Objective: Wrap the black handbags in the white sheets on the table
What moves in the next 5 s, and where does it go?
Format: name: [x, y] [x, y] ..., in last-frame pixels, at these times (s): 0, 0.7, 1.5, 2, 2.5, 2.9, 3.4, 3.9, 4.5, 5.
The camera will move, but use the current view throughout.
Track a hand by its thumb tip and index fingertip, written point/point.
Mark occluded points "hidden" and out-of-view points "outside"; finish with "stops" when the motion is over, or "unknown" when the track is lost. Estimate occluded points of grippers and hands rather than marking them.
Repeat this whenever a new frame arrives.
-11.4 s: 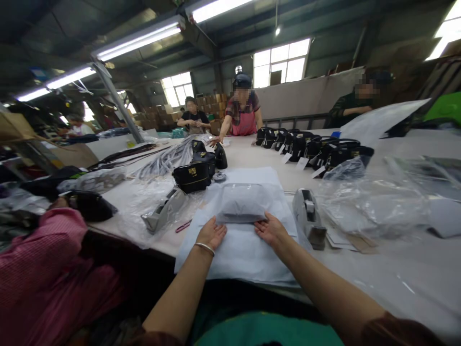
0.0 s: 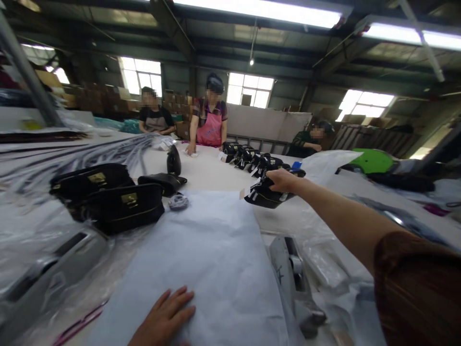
black handbag with gold clasp: [268, 193] [198, 262] [193, 255] [194, 255] [194, 254] [204, 268] [199, 268] [199, 268] [202, 268] [201, 265]
small white foam pad: hidden hidden hidden hidden hidden [297, 245] [201, 317] [217, 340] [207, 284] [203, 290]
left hand: [184, 336]/[195, 311] [175, 269]/[172, 254] [184, 251]/[179, 236] unknown
right hand: [271, 187]/[269, 182] [166, 270]/[163, 239] [368, 248]/[353, 240] [353, 256]/[337, 236] unknown

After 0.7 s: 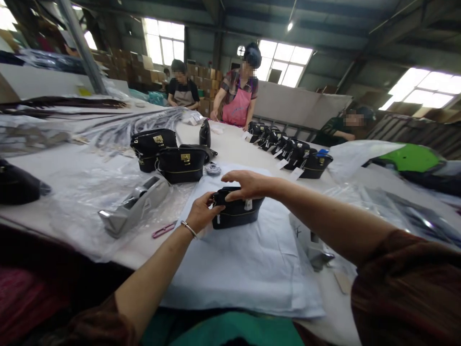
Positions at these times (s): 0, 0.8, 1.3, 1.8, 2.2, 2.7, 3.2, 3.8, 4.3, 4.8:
black handbag with gold clasp: [236, 208] [230, 204] [231, 204] [231, 204] [250, 205] [243, 207] stops
small white foam pad: hidden hidden hidden hidden [324, 200] [251, 228] [258, 244] [249, 216] [246, 219] [245, 216]
left hand: [224, 206]/[221, 197] [232, 194]/[227, 186] unknown
right hand: [228, 199]/[221, 182] [380, 221]/[367, 216] [363, 229]/[352, 213] unknown

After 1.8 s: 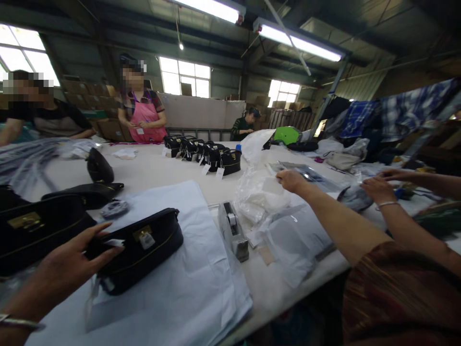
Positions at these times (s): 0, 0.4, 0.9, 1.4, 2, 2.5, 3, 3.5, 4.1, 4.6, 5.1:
small white foam pad: hidden [213, 203] [136, 284] [159, 294] [146, 263] [142, 269] [140, 265] [137, 261] [140, 254] [143, 251] [144, 251]
left hand: [115, 243]/[110, 226] [124, 252]/[123, 232] [122, 312]/[128, 305] [133, 324]/[136, 324] [129, 251]/[122, 224] [117, 249]/[121, 237] [117, 248]/[124, 233] [148, 257]/[133, 235] [153, 251]/[139, 236] [156, 247]/[140, 234] [152, 244]/[143, 233]

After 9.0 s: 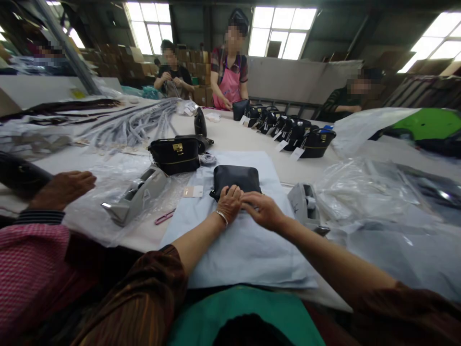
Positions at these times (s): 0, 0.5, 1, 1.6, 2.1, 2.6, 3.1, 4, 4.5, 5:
black handbag with gold clasp: [236, 183] [240, 187] [239, 186] [239, 187] [239, 190] stops
coiled strap in white wrapping: [207, 159] [207, 159] [207, 159] [207, 159] [207, 159] [207, 159] [207, 159] [203, 161] [215, 140] [206, 133]
left hand: [241, 202]/[244, 194] [232, 202]/[238, 188] [230, 209]/[230, 191] [231, 209]/[229, 189] [231, 210]/[230, 189] [203, 202]/[207, 190] [238, 177]/[237, 169] [240, 180]/[241, 177] stops
right hand: [242, 207]/[236, 205] [232, 177]/[234, 167] [229, 172]/[232, 165] [225, 173]/[227, 165] [227, 174]/[229, 166] [229, 192]/[232, 177] [228, 191]/[228, 177] [205, 167]/[205, 164] [213, 142]/[215, 143] [202, 135]/[204, 138]

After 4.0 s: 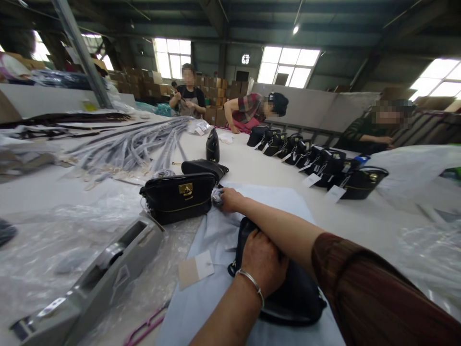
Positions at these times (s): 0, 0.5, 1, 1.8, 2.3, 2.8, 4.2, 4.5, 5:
coiled strap in white wrapping: [218, 197] [237, 171] [226, 161] [220, 189] hidden hidden hidden hidden hidden
white wrapping sheet: [256, 279] [256, 279] [256, 279] [256, 279] [259, 276] [270, 280] [270, 280] [266, 269] outside
right hand: [222, 209]/[222, 202] [237, 176]/[238, 178] [224, 167]/[224, 169] [229, 196]/[219, 197] [234, 207]/[234, 208] [277, 249]/[256, 208] [258, 186]/[256, 171] [266, 183]/[263, 184] [294, 251]/[290, 255]

